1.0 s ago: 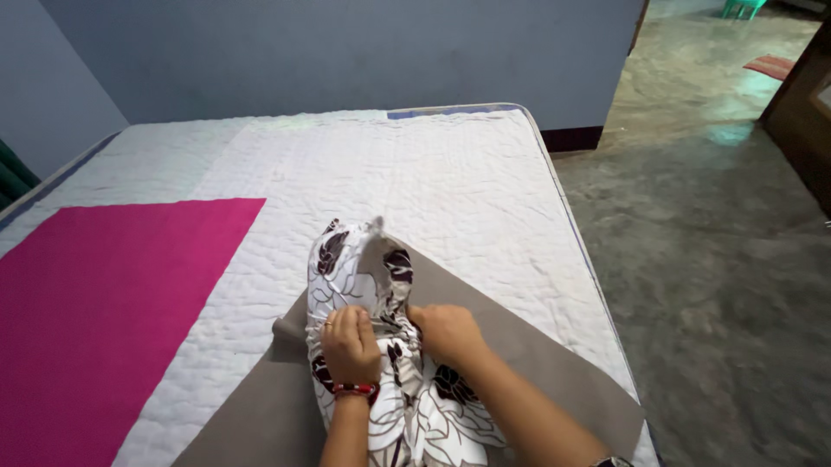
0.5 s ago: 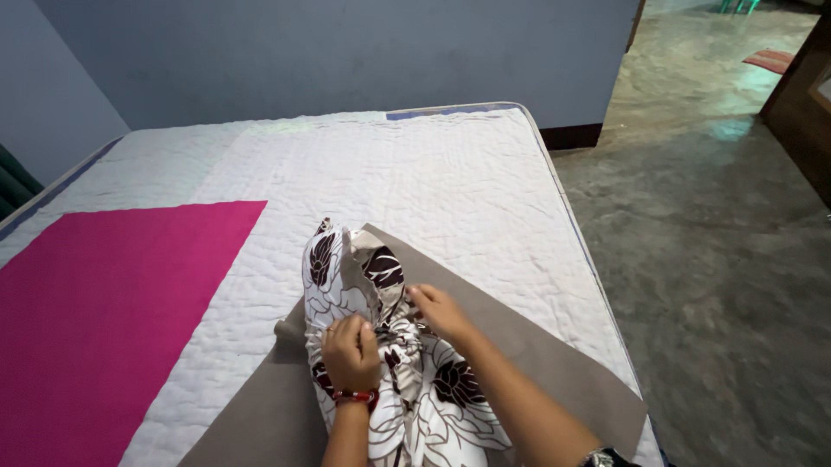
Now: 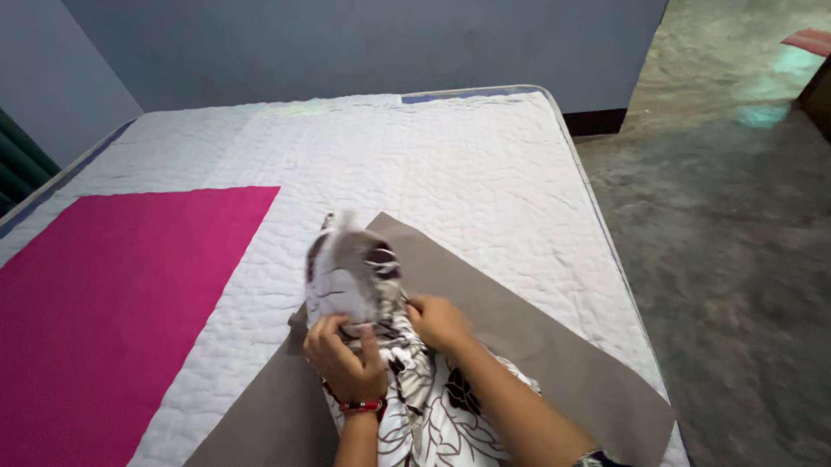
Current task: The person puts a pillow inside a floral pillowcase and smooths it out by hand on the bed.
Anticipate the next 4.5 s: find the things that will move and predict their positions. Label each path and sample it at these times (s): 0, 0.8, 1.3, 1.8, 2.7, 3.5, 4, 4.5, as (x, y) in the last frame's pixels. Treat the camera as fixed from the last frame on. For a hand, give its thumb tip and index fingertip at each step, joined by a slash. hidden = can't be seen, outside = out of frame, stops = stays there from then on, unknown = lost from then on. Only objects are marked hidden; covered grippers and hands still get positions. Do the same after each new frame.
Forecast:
pillow in floral pillowcase: (400, 370) (382, 372) (371, 380) (376, 381) (330, 395) (344, 401) (393, 380) (385, 382)
left hand: (368, 326)/(345, 320) (327, 248)/(290, 235) (280, 276)/(277, 264) (313, 286)/(293, 307) (241, 381)/(201, 387) (295, 366)/(280, 378) (407, 326)/(386, 323) (463, 367)/(461, 366)
right hand: (408, 310)/(408, 306) (385, 329)/(394, 336) (330, 320)/(335, 310) (360, 345)/(364, 338) (361, 395)/(362, 362) (393, 381)/(425, 371) (480, 324)/(493, 337) (483, 342)/(483, 352)

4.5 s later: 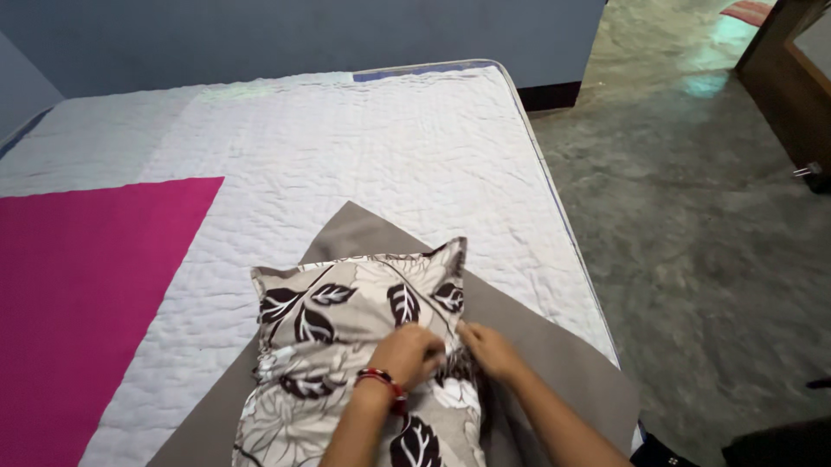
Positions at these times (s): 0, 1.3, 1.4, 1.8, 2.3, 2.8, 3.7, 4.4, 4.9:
pillow in floral pillowcase: (364, 379) (341, 386) (338, 388) (320, 390) (314, 401) (312, 404) (312, 403) (333, 383) (350, 330)
left hand: (442, 359)/(440, 359) (396, 411)/(382, 402) (399, 440)/(388, 427) (380, 456)/(374, 433) (358, 445)/(357, 429) (346, 448)/(350, 431) (373, 443)/(375, 419) (232, 406)/(245, 417) (291, 359)/(245, 330)
right hand: (462, 328)/(463, 338) (409, 367)/(410, 360) (435, 362)/(442, 355) (395, 336)/(381, 345) (386, 384)/(382, 372) (375, 306)/(372, 302) (409, 384)/(407, 379) (398, 394)/(402, 370) (434, 312)/(453, 280)

